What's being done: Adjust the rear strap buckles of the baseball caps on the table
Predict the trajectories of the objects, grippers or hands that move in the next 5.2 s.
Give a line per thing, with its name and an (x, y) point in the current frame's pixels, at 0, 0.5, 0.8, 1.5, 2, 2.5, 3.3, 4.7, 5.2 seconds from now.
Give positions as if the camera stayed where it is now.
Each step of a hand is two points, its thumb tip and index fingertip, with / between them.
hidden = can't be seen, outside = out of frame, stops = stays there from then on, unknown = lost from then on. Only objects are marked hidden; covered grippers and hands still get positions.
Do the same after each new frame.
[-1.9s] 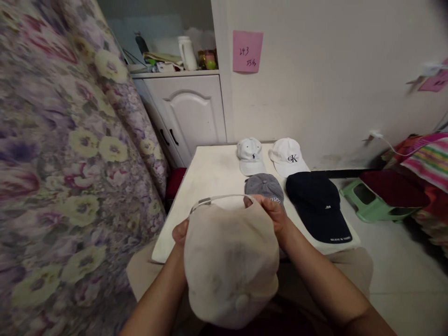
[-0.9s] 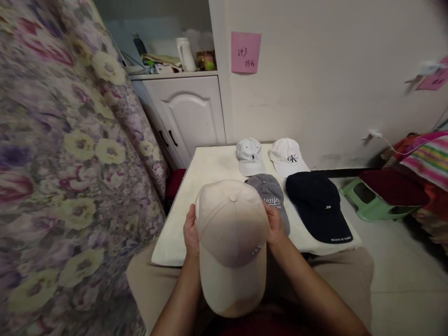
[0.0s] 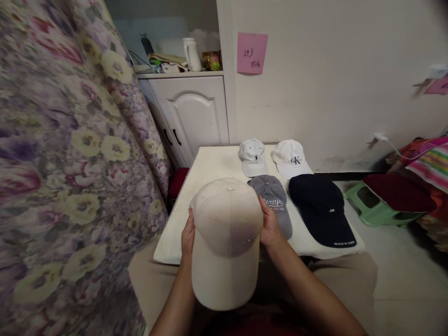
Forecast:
beige baseball cap: (226, 242) (218, 243) (218, 246) (219, 160) (224, 179) stops
right hand: (258, 197)/(242, 205) (249, 234)/(242, 221) (246, 231)/(240, 219) (232, 244)/(228, 241) stops

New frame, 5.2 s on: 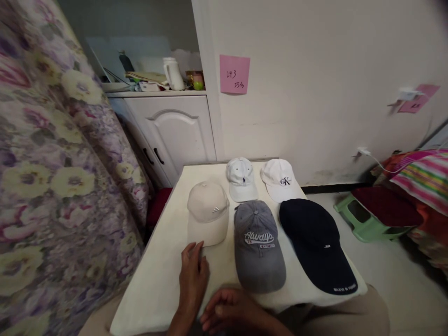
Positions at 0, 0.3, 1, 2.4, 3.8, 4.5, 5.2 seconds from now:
beige baseball cap: (208, 213) (208, 213) (208, 213) (208, 213) (208, 214) (198, 257) outside
left hand: (202, 257)/(203, 242) (201, 256)/(202, 242) (224, 284)/(227, 271) (240, 243)/(221, 208) (205, 242)/(203, 229) (193, 308)/(189, 288) unknown
right hand: (217, 315)/(210, 313) (218, 315)/(210, 312) (237, 325)/(232, 314) (286, 242)/(302, 205) (219, 324)/(216, 321) (256, 271)/(234, 262) (255, 296)/(254, 301)

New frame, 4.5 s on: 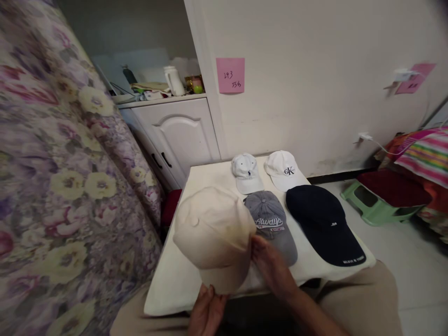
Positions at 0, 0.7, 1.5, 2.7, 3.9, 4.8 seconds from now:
beige baseball cap: (215, 238) (232, 305) (258, 323) (267, 318) (260, 308) (260, 307)
right hand: (267, 242)/(248, 239) (269, 257)/(268, 266) (289, 274)/(278, 259) (268, 285)/(261, 285) (253, 278)/(247, 273) (253, 269)/(247, 272)

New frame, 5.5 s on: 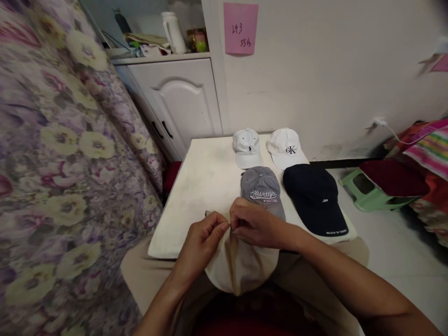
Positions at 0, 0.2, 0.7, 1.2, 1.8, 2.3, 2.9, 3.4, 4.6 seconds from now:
beige baseball cap: (240, 259) (239, 259) (238, 261) (240, 257) (235, 263) (229, 254) (232, 258) stops
left hand: (230, 223)/(227, 235) (226, 222)/(224, 234) (227, 223)/(225, 236) (230, 232)/(229, 239) (228, 247)/(228, 252) (232, 242)/(233, 250) (236, 241)/(235, 253) (231, 245)/(225, 256) (228, 255)/(235, 254)
right hand: (237, 230)/(237, 232) (232, 229)/(233, 230) (236, 230)/(235, 232) (237, 230)/(238, 227) (232, 240)/(232, 237) (221, 263)/(231, 238) (240, 244)/(232, 240) (242, 234)/(240, 233) (234, 251)/(239, 253)

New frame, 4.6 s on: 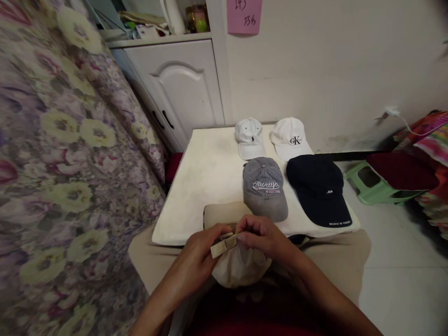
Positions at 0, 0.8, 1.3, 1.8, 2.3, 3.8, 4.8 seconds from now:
beige baseball cap: (235, 247) (238, 244) (233, 259) (224, 240) (224, 240) (191, 171) (206, 158)
left hand: (230, 242)/(237, 240) (220, 230)/(219, 239) (193, 214)/(197, 213) (191, 203)/(197, 197) (188, 206)/(192, 196) (173, 185)/(172, 169) (196, 174)/(194, 167)
right hand: (236, 238)/(240, 240) (268, 225)/(265, 217) (280, 228)/(260, 214) (256, 217)/(243, 206) (259, 216)/(246, 205) (224, 219)/(218, 223) (222, 224)/(217, 225)

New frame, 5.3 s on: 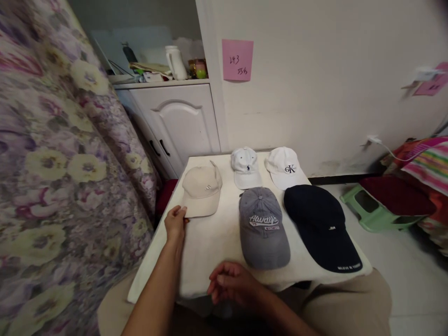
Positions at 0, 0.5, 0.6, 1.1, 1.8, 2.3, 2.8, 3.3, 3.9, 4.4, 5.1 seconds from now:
gray "Always" baseball cap: (264, 227) (264, 227) (264, 227) (264, 227) (265, 228) (263, 231) (284, 269) (290, 277) (273, 318) (271, 314) (274, 287)
left hand: (187, 207)/(182, 205) (192, 230)/(188, 226) (209, 237)/(205, 232) (242, 243)/(239, 238) (242, 218)/(246, 221) (244, 208)/(244, 202) (249, 240)/(258, 226) (246, 276)/(251, 262) (256, 301)/(252, 296) (264, 326)/(260, 328) (263, 280)/(262, 284)
right hand: (217, 281)/(213, 280) (272, 263)/(271, 267) (294, 253)/(293, 258) (294, 257)/(292, 252) (294, 254)/(296, 240) (296, 252)/(288, 242) (314, 244)/(292, 234) (314, 240)/(306, 243) (303, 293)/(291, 285) (281, 255)/(279, 250) (283, 242)/(279, 237)

